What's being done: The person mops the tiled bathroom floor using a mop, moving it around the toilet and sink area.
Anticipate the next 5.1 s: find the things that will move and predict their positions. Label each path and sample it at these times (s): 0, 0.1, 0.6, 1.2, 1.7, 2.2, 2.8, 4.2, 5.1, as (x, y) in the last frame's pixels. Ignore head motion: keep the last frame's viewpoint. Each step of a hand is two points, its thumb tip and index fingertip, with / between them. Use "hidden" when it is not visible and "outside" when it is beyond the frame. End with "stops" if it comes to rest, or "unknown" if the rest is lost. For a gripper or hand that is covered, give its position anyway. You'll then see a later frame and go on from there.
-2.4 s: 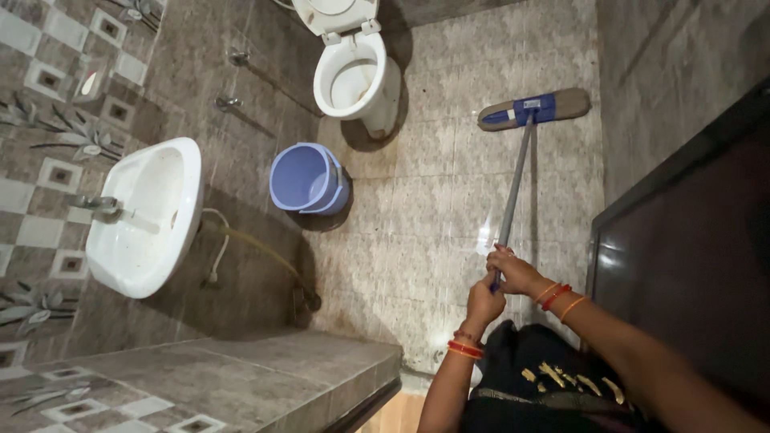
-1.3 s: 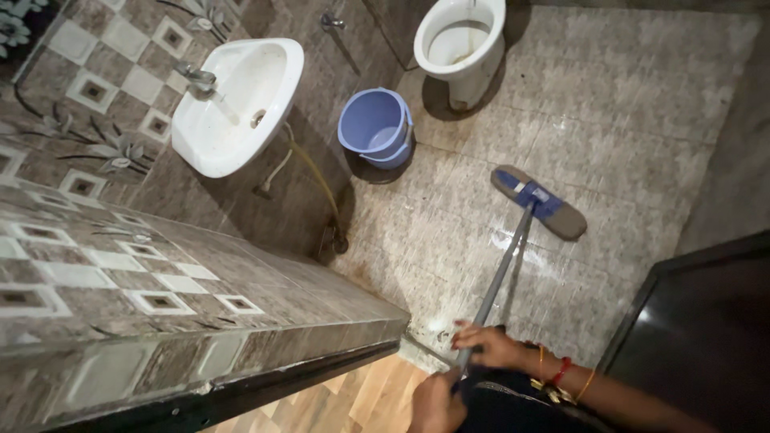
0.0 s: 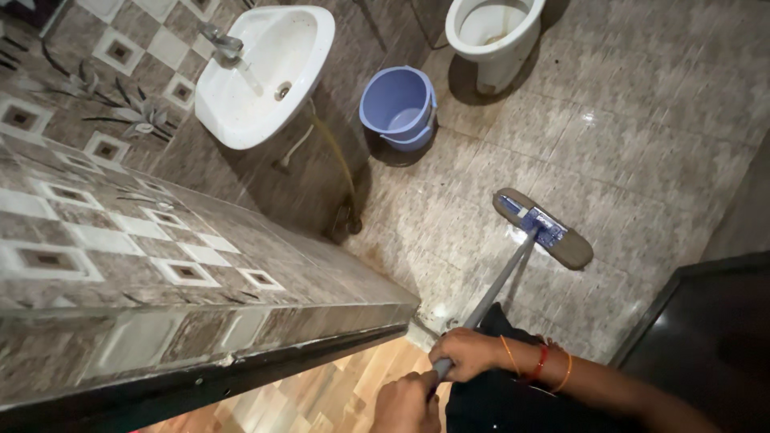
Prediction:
blue flat mop with grey handle: (539, 229) (542, 219) (586, 148) (577, 192) (586, 238) (642, 169) (619, 232) (675, 213) (611, 297)
left hand: (433, 400)/(436, 380) (439, 393)/(445, 371) (521, 320)/(513, 302) (456, 364)/(463, 342) (445, 418)/(450, 385) (537, 341)/(530, 319) (446, 393)/(459, 367) (520, 365)/(531, 350) outside
right hand: (443, 381)/(444, 369) (453, 371)/(453, 361) (510, 300)/(508, 293) (470, 342)/(467, 331) (463, 384)/(464, 376) (533, 314)/(530, 307) (457, 369)/(467, 361) (526, 335)/(525, 333) (450, 432)/(454, 426)

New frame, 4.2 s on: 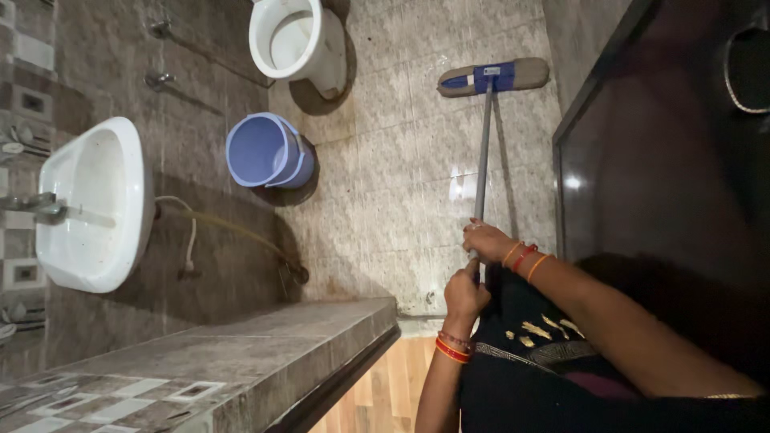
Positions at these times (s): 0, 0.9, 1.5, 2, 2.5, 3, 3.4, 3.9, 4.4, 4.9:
blue flat mop with grey handle: (491, 81) (487, 179) (496, 62) (498, 65) (468, 196) (463, 126) (455, 62) (463, 141) (469, 204) (436, 140)
left hand: (477, 282)/(477, 263) outside/(447, 391) (471, 263)/(469, 243) (454, 264)/(447, 237) (431, 393)/(433, 399) (458, 311)/(461, 320) (483, 246)/(477, 245) (451, 360)/(455, 368) outside (422, 341)/(433, 341)
right hand: (472, 253)/(470, 253) (457, 381)/(458, 374) (463, 242)/(461, 227) (461, 268)/(448, 231) (427, 366)/(428, 358) (437, 315)/(454, 304) (457, 220)/(459, 224) (453, 348)/(450, 334) (451, 405)/(442, 392) (415, 325)/(403, 315)

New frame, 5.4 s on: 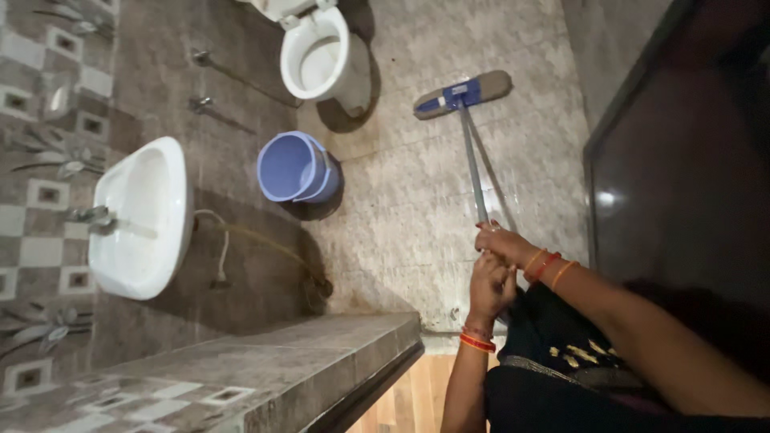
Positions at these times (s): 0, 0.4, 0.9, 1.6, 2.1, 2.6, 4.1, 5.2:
blue flat mop with grey handle: (461, 96) (463, 155) (476, 212) (452, 146) (434, 123) (449, 200) (424, 178) (418, 144)
left hand: (514, 268)/(507, 277) (487, 336)/(486, 354) (511, 381)/(501, 389) (499, 280)/(496, 295) (506, 289)/(501, 301) (516, 377)/(508, 382) (503, 340)/(495, 364) (495, 270)/(495, 283)
right hand: (482, 250)/(477, 248) (469, 329)/(472, 320) (479, 378)/(463, 375) (466, 283)/(460, 275) (473, 269)/(468, 269) (490, 371)/(470, 356) (482, 330)/(477, 318) (462, 277)/(456, 271)

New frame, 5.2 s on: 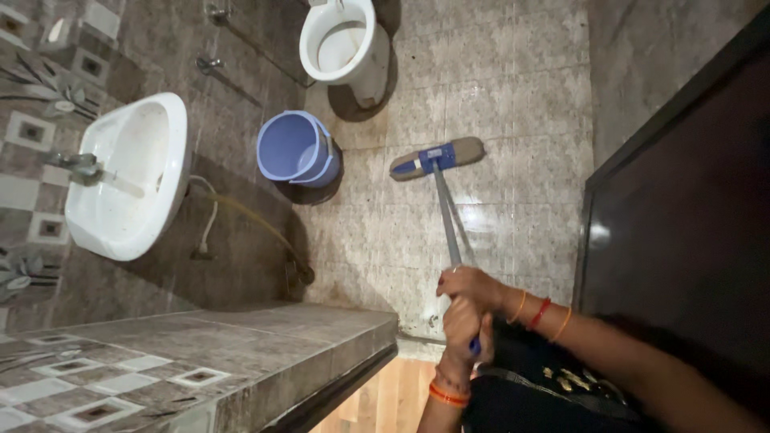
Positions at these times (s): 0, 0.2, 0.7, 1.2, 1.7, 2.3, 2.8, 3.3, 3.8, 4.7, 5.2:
blue flat mop with grey handle: (436, 160) (426, 140) (419, 180) (439, 224) (431, 161) (416, 182) (437, 252) (441, 197) (443, 105) (472, 217) (473, 170)
left hand: (487, 311)/(484, 323) (499, 288)/(489, 295) (480, 347)/(469, 368) (531, 431)/(498, 428) (526, 321)/(511, 330) (479, 368)/(464, 381) outside (424, 417)/(425, 395) (487, 258)/(483, 244) outside/(422, 425) (427, 392)/(421, 363)
right hand: (449, 301)/(444, 294) (459, 267)/(454, 264) (447, 320)/(444, 320) (461, 395)/(448, 383) (474, 305)/(470, 296) (439, 325)/(431, 320) outside (427, 390)/(424, 384) (461, 239)/(453, 239) (414, 415)/(416, 398) (432, 362)/(426, 345)

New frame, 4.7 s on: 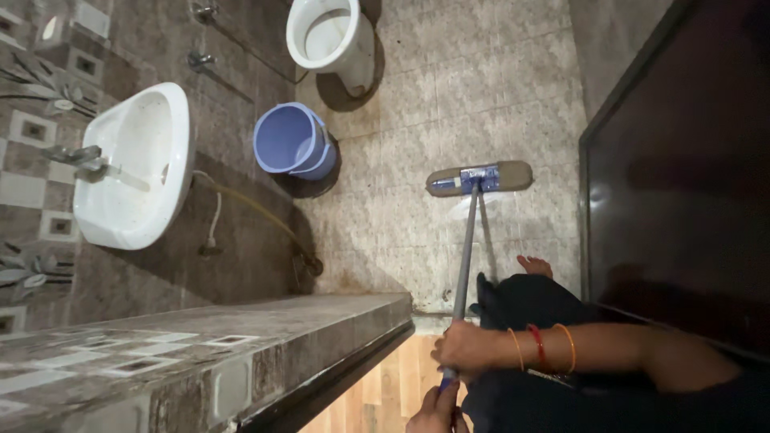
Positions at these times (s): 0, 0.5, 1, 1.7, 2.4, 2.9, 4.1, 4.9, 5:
blue flat mop with grey handle: (478, 180) (472, 136) (471, 31) (485, 63) (484, 222) (487, 173) (519, 167) (481, 83) (487, 75)
left hand: (458, 412)/(458, 381) (458, 347)/(448, 321) (470, 205)/(462, 180) (458, 264)/(457, 233) outside (462, 364)/(452, 352) (480, 368)/(473, 344) (447, 224)/(444, 212) (449, 236)/(442, 226)
right hand: (449, 372)/(448, 356) (459, 321)/(451, 307) (459, 191)/(455, 184) (455, 242)/(452, 240) outside (463, 360)/(457, 349) (460, 345)/(465, 336) outside/(532, 410) (552, 431)/(534, 407)

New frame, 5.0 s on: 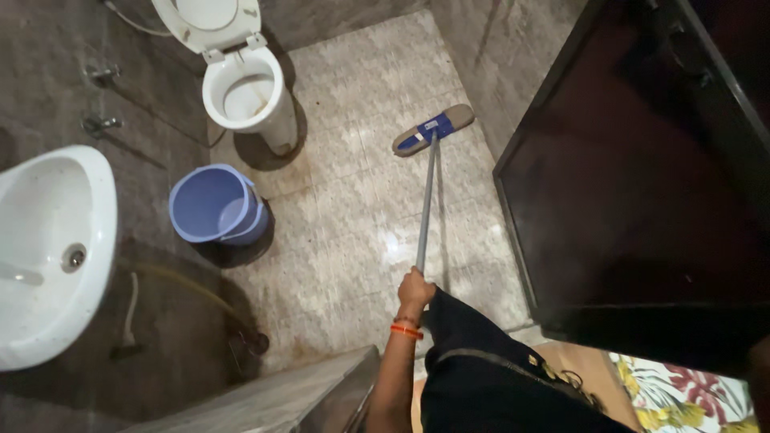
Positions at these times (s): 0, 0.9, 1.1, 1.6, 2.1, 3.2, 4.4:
blue flat mop with grey handle: (434, 131) (449, 190) (439, 151) (431, 147) (456, 209) (406, 161) (381, 228)
left hand: (431, 281)/(421, 273) (494, 366)/(472, 336) (477, 302)/(456, 281) (470, 276)/(459, 265) (579, 310)/(568, 309) (478, 275)/(473, 261) (473, 275)/(464, 286)
right hand: outside/(591, 421) outside outside/(765, 393) (556, 223)/(548, 216) (568, 317)/(545, 305) (477, 309)/(483, 308) (492, 345)/(499, 341)

